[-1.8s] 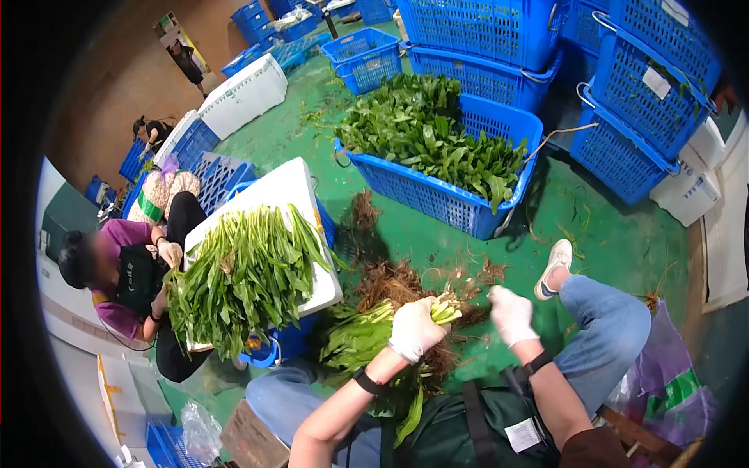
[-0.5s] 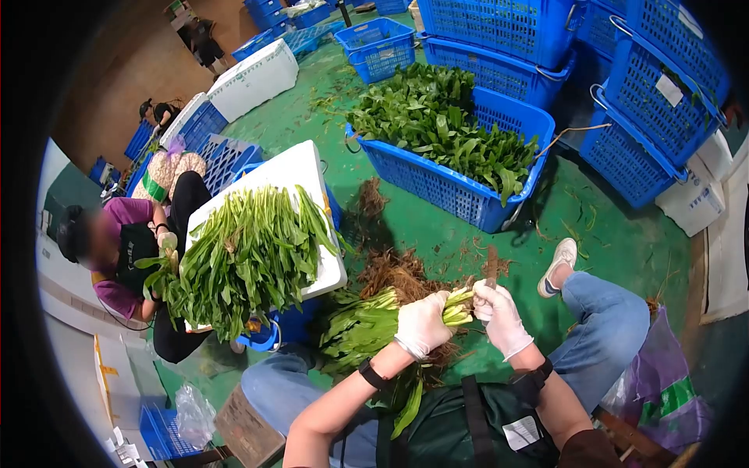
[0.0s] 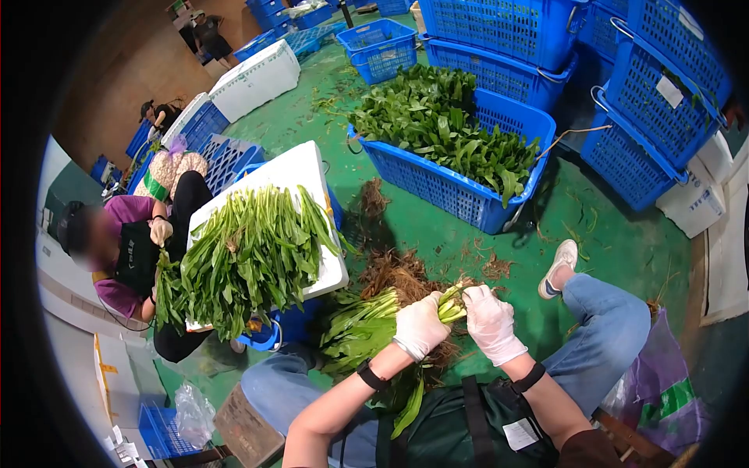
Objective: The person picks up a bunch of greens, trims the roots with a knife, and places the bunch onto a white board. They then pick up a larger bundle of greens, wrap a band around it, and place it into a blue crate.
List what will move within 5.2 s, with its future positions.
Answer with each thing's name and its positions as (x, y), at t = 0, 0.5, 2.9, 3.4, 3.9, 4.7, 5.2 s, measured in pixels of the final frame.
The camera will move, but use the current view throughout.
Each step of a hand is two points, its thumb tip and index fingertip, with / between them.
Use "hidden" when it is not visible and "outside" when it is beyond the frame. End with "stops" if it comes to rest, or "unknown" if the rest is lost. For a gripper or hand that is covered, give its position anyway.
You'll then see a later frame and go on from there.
small knife: (465, 290) (457, 285) hidden hidden (515, 234) (442, 267) (430, 270)
bunch of long greens: hidden hidden hidden (318, 318) (366, 339) (408, 338) (405, 343)

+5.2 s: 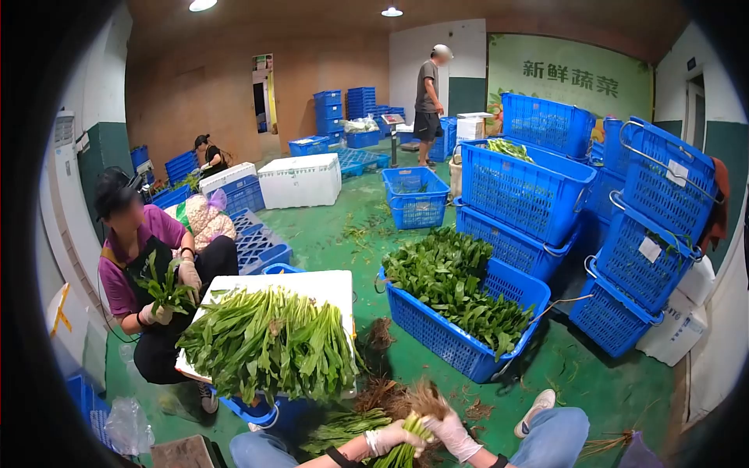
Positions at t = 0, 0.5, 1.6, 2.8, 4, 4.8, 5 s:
small knife: (435, 395) (448, 400) (437, 425) (442, 417) (465, 407) (457, 400) (459, 412)
bunch of long greens: (404, 445) (421, 448) (402, 461) (403, 462) (390, 439) (323, 356) (322, 340)
left hand: (424, 444)/(430, 439) (442, 452)/(439, 440) (429, 425)/(431, 430) (436, 444)/(433, 442) (422, 427)/(422, 411) (352, 324)/(346, 313) (330, 320)/(306, 274)
right hand: (421, 415)/(424, 398) (423, 414)/(428, 405) (445, 424)/(446, 422) (449, 424)/(449, 420) (470, 420)/(469, 421) (465, 412)/(467, 411) (464, 413)/(466, 410)

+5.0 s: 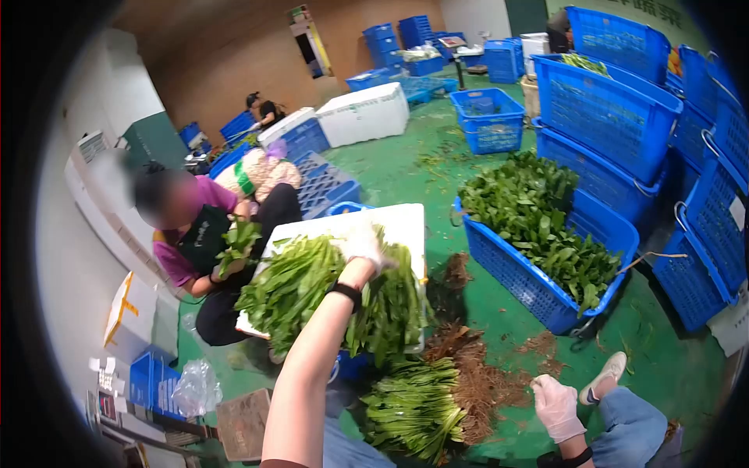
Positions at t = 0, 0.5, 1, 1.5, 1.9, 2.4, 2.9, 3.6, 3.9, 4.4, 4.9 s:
small knife: (530, 385) (526, 383) (522, 381) (511, 391) (507, 389) (499, 389) hidden hidden hidden hidden hidden
bunch of long greens: (384, 292) (399, 308) (399, 308) hidden hidden hidden hidden hidden hidden hidden hidden
large bunch of long greens: hidden hidden hidden (418, 402) (411, 408) (411, 401) (450, 431) (448, 421) (449, 418) (453, 419) (455, 423)
left hand: (394, 266)/(365, 215) (427, 277)/(414, 233) (444, 419)/(442, 406) (440, 424)/(447, 392) (436, 429)/(440, 404) (435, 406)/(439, 394) (480, 429)/(484, 406) (466, 390)/(476, 398) (470, 389)/(479, 393) stops
right hand: (536, 387)/(539, 383) (536, 383)/(538, 381) (528, 389)/(531, 387) (516, 396)/(519, 393) (512, 397)/(515, 394) (495, 399)/(497, 392) (479, 389)/(479, 378) (487, 372)/(490, 359) (486, 372)/(488, 365) (492, 378)/(495, 372) (482, 384)/(485, 373)

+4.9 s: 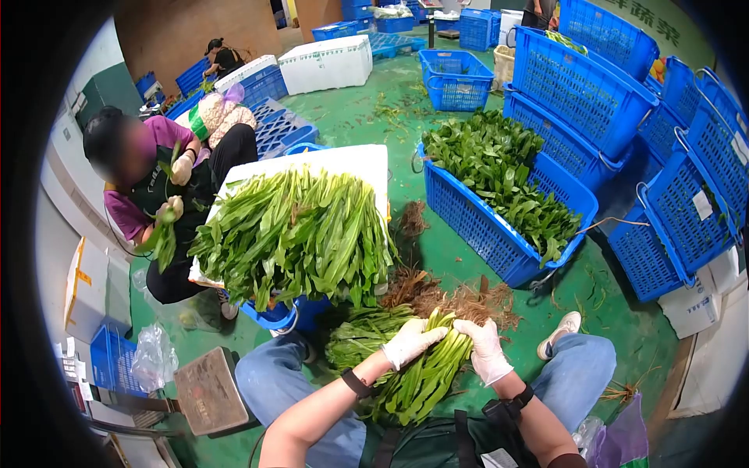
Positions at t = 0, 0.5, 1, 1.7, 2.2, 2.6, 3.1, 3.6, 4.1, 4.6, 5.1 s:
small knife: hidden hidden hidden (483, 337) (489, 336) (517, 318) (491, 331) (498, 329) (499, 333) (481, 349) (486, 344)
large bunch of long greens: (431, 366) (436, 375) (438, 380) (436, 371) (432, 378) (431, 374) (438, 374) (435, 373) (439, 374) (431, 371) (442, 366)
left hand: (445, 329)/(448, 332) (461, 354)/(462, 351) (467, 370)/(472, 356) (466, 373)/(468, 353) (459, 382)/(472, 365) (462, 376)/(470, 360) (467, 364)/(476, 349) (462, 363)/(470, 342) (466, 368)/(476, 357) (456, 360)/(454, 351) (469, 360)/(460, 351)
right hand: (457, 323)/(458, 313) (457, 318)/(461, 309) (466, 319)/(473, 309) (490, 340)/(488, 327) (486, 342)/(491, 333) (501, 329)/(504, 324) (477, 345)/(480, 342) (483, 339)/(486, 340) (481, 343)/(483, 340) (486, 350)/(488, 346) (489, 349)/(490, 348)

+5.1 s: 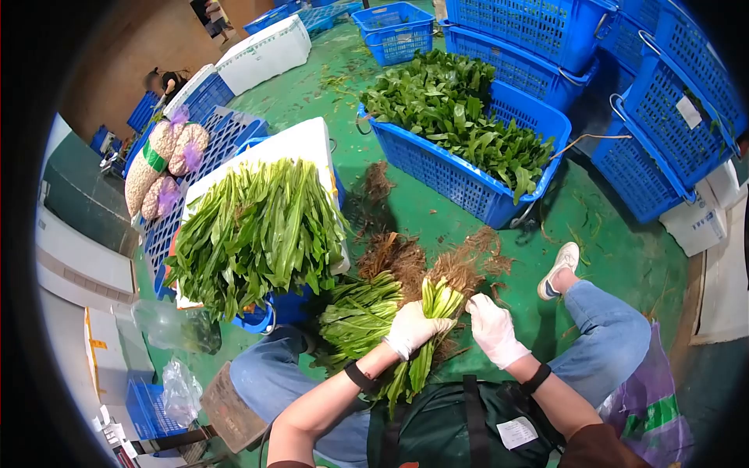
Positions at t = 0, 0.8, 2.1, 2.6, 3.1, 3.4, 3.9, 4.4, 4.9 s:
small knife: (465, 304) (471, 278) hidden (472, 306) (475, 302) (494, 292) (461, 299) hidden hidden
large bunch of long greens: (421, 337) (425, 348) (429, 360) (430, 357) (429, 352) (424, 346) (414, 341) (380, 326) (386, 324)
left hand: (449, 325)/(439, 316) (451, 329)/(462, 310) (458, 335)/(469, 323) (456, 334)/(467, 329) (462, 336)/(469, 329) (455, 336)/(459, 330) (448, 326)/(439, 311) (420, 311)/(420, 308) (421, 311)/(424, 302)
right hand: (470, 309)/(471, 307) (459, 298)/(462, 296) (490, 302)/(489, 301) (474, 315)/(472, 304) (480, 308)/(479, 300) (496, 314)/(497, 314) (473, 309)/(473, 304) (479, 304)/(480, 301) (480, 308)/(483, 306)

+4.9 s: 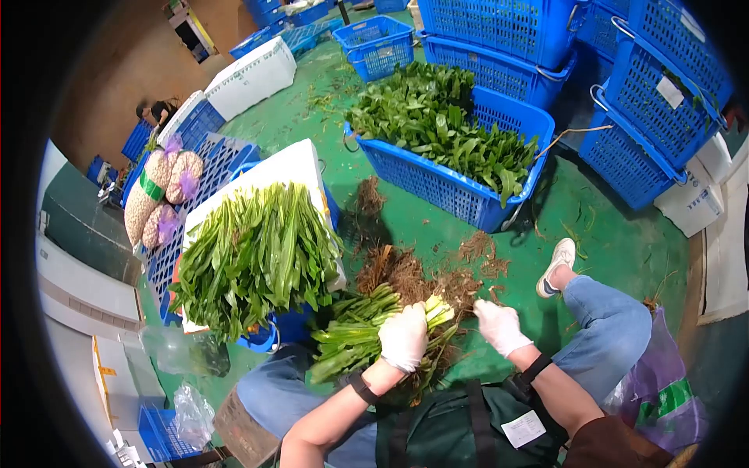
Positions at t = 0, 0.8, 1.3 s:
small knife: hidden (460, 290) (471, 276)
large bunch of long greens: (384, 335) (419, 358) (416, 357)
left hand: (417, 319)/(419, 311) (451, 351)/(457, 331) (441, 331)/(451, 318)
right hand: (476, 313)/(479, 310) (452, 305)/(452, 310) (467, 290)/(462, 290)

